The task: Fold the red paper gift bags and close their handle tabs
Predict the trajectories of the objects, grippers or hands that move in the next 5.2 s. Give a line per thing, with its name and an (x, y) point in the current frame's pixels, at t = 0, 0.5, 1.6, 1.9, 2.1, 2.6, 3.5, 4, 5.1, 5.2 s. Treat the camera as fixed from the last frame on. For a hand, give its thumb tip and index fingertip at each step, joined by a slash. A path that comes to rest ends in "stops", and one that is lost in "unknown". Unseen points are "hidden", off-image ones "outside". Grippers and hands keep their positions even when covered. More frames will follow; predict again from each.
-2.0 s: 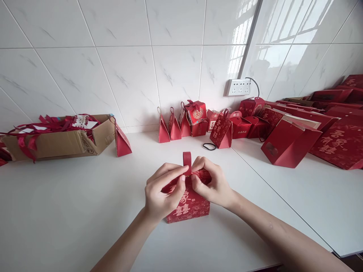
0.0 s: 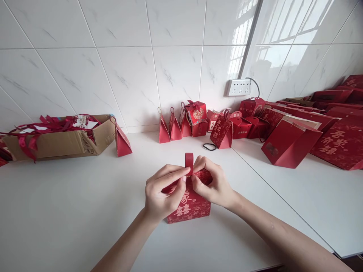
red patterned gift bag with ribbon loop: (188, 197) (188, 197) (198, 154) (194, 153) (190, 160) (179, 157) (180, 157) (194, 176) (192, 157) (197, 152)
left hand: (183, 176)/(196, 169) (184, 175)/(195, 168) (192, 175)/(178, 151) (189, 173)/(174, 152) (186, 168)/(173, 161) (161, 154)/(163, 151) (149, 159)/(165, 153) (199, 201)/(186, 171) (194, 183)/(190, 163) (182, 170)/(172, 151)
right hand: (193, 177)/(193, 178) (193, 176)/(193, 177) (220, 140)/(216, 143) (213, 141)/(207, 149) (203, 146)/(200, 157) (200, 154)/(200, 161) (201, 152)/(197, 153) (211, 154)/(206, 150) (214, 141)/(214, 146) (218, 139)/(216, 144)

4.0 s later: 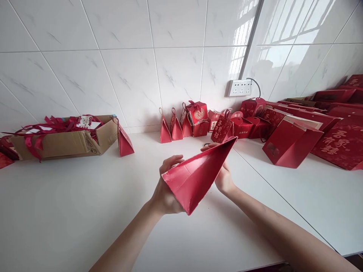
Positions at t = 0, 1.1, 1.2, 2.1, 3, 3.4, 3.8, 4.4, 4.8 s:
red patterned gift bag with ribbon loop: (196, 175) (193, 156) (198, 152) (188, 186) stops
left hand: (201, 199)/(188, 170) (196, 182)/(192, 162) (183, 170)/(174, 151) (180, 170)/(178, 164) (180, 168)/(184, 167) (183, 170)/(183, 168) stops
right hand: (212, 153)/(207, 149) (215, 141)/(215, 145) (219, 139)/(217, 144) (194, 168)/(196, 167) stops

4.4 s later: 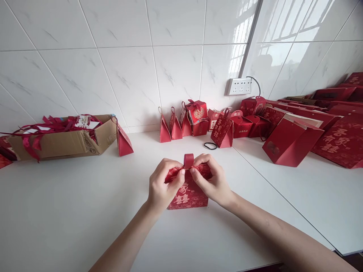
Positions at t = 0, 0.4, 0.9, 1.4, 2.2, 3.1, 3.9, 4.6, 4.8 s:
left hand: (181, 168)/(182, 170) (181, 168)/(182, 170) (181, 168)/(182, 171) (183, 170)/(182, 170) (182, 169)/(183, 170) (180, 169)/(182, 170) (116, 156)/(148, 160) (183, 171)/(181, 169) (183, 170)/(180, 170)

